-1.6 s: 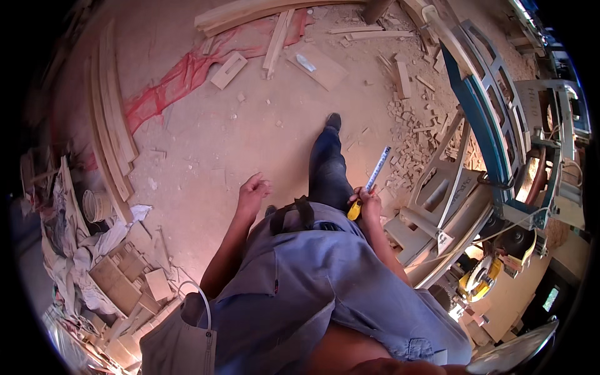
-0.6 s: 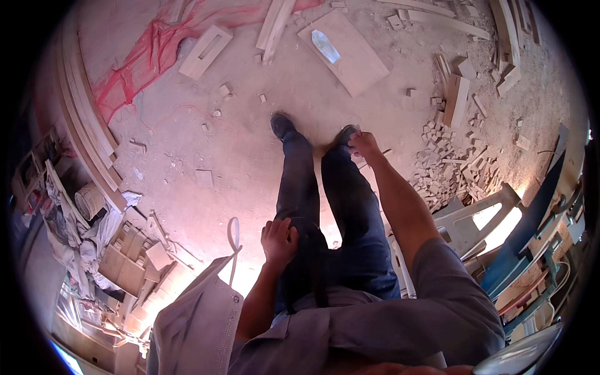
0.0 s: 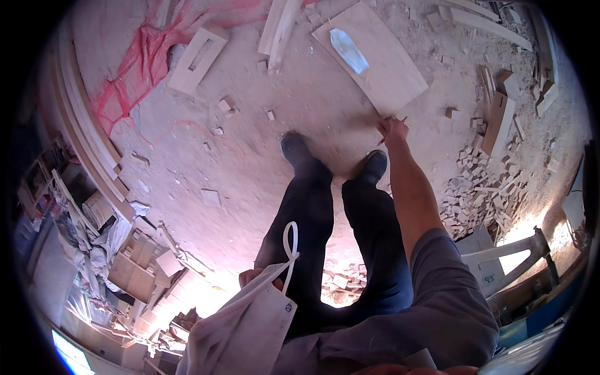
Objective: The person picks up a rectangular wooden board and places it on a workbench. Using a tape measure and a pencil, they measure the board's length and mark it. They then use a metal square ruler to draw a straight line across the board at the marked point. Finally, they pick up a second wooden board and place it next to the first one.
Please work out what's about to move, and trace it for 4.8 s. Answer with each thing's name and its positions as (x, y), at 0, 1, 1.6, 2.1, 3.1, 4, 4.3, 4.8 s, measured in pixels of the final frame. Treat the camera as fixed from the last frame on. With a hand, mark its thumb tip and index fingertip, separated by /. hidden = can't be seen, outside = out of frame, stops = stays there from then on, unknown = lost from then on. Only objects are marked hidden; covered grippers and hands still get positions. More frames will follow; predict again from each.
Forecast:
thin rectangular plywood board: (371, 59) (415, 218) hidden (235, 363) (212, 353) (239, 353) (252, 355) (268, 362)
yellow and black tape measure: hidden (296, 325) (284, 348) outside (225, 372) (256, 363) (261, 365) (272, 370)
red pencil: (393, 130) (473, 351) outside outside (208, 367) (230, 361) (239, 361) (256, 366)
left hand: (275, 276)/(268, 271) (274, 323)/(283, 296) (267, 345)/(273, 340) outside (221, 374)/(219, 367) (257, 364)/(256, 361) (263, 366)/(262, 362) (274, 370)/(273, 368)
right hand: (390, 117)/(388, 117) (476, 344)/(475, 335) unknown

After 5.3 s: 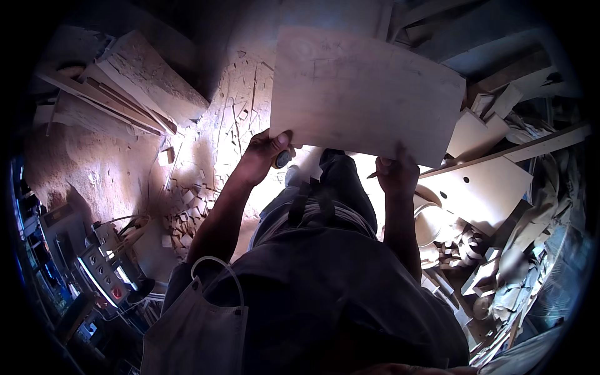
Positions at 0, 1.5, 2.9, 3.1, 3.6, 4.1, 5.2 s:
thin rectangular plywood board: (366, 94) outside hidden hidden hidden hidden hidden
yellow and black tape measure: (281, 158) outside hidden hidden hidden hidden hidden
red pencil: (377, 172) outside hidden hidden hidden hidden hidden
left hand: (287, 134)/(296, 136) outside unknown
right hand: (407, 146)/(398, 138) outside unknown

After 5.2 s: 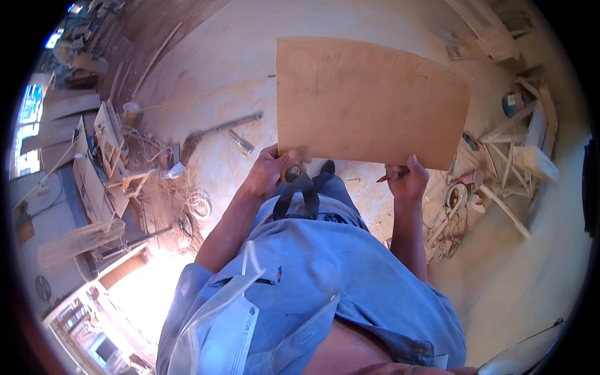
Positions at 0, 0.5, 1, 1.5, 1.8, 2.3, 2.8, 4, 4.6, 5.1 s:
thin rectangular plywood board: (369, 102) (318, 21) outside outside outside outside outside outside outside outside
yellow and black tape measure: (292, 173) (270, 91) (225, 33) (197, 8) outside outside outside outside outside outside
red pencil: (390, 176) (361, 77) (301, 3) outside outside outside outside outside outside outside
left hand: (293, 150)/(303, 151) (266, 73)/(276, 75) (222, 20)/(232, 22) (193, 2)/(201, 4) outside outside outside outside outside outside
right hand: (416, 156)/(406, 145) (376, 51)/(367, 50) outside outside outside outside outside outside outside outside

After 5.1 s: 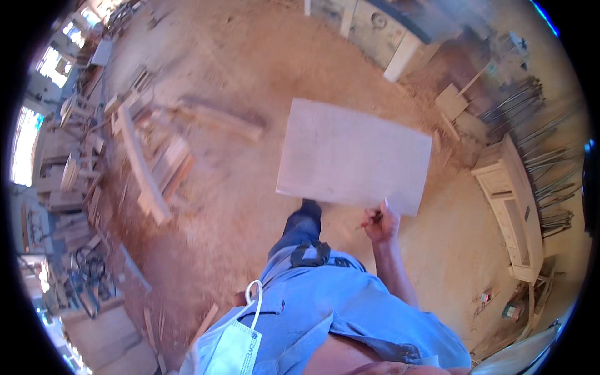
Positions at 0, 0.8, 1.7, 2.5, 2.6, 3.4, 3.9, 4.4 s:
thin rectangular plywood board: (354, 156) (407, 38) (418, 20) (424, 28) stops
yellow and black tape measure: (257, 235) (282, 95) (279, 15) (328, 5) outside hidden hidden outside
red pencil: (369, 220) (408, 67) (415, 35) (411, 39) (407, 29) (396, 5) (399, 3) (407, 9)
left hand: (249, 289)/(251, 291) (287, 88)/(285, 94) (281, 12)/(281, 13) (334, 4)/(330, 6) outside outside/(395, 3) outside outside/(379, 1)
right hand: (384, 199)/(381, 205) (421, 61)/(419, 62) (427, 33)/(427, 35) (418, 38)/(417, 40) (413, 28)/(412, 30) (389, 1)/(390, 2) outside/(393, 1) (407, 7)/(406, 8)

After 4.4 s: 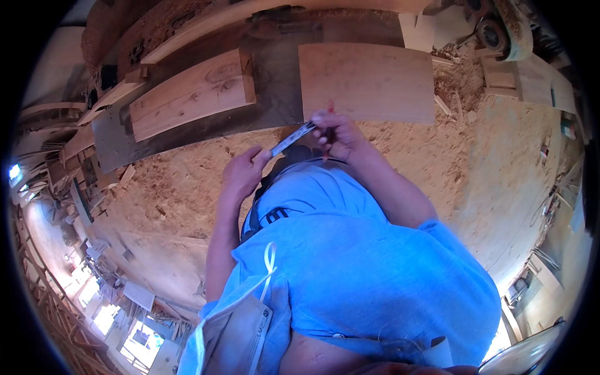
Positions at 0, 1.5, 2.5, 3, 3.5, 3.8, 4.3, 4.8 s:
yellow and black tape measure: (262, 159) (196, 173) (131, 173) (126, 152) (131, 142) stops
red pencil: (328, 131) (283, 157) (274, 129) (269, 115) (244, 110) (239, 111) (237, 109) (244, 108)
left hand: (267, 153)/(262, 153) (205, 169)/(205, 168) (143, 167)/(143, 164) (137, 147)/(137, 146) (142, 138)/(142, 138) stops
right hand: (318, 120)/(318, 121) (265, 153)/(263, 153) (280, 133)/(278, 143) (256, 106)/(257, 115) (231, 106)/(233, 113) (225, 109)/(227, 118) (223, 107)/(225, 116) (231, 106)/(230, 115)

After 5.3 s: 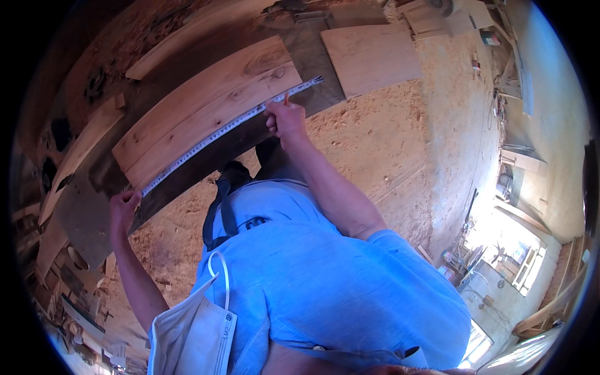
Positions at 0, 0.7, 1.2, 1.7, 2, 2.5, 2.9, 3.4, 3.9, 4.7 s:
red pencil: (286, 99) (283, 101) (285, 105) (360, 100) (365, 89) (349, 89) (323, 86) (311, 91) (313, 88) (302, 88)
right hand: (268, 103)/(269, 113) (266, 104)/(267, 115) (269, 107)/(269, 117) (350, 99)/(355, 93) (358, 91)/(366, 82) (331, 85)/(328, 87) (304, 83)/(302, 96) (292, 90)/(290, 100) (293, 87)/(291, 96) (284, 91)/(282, 99)

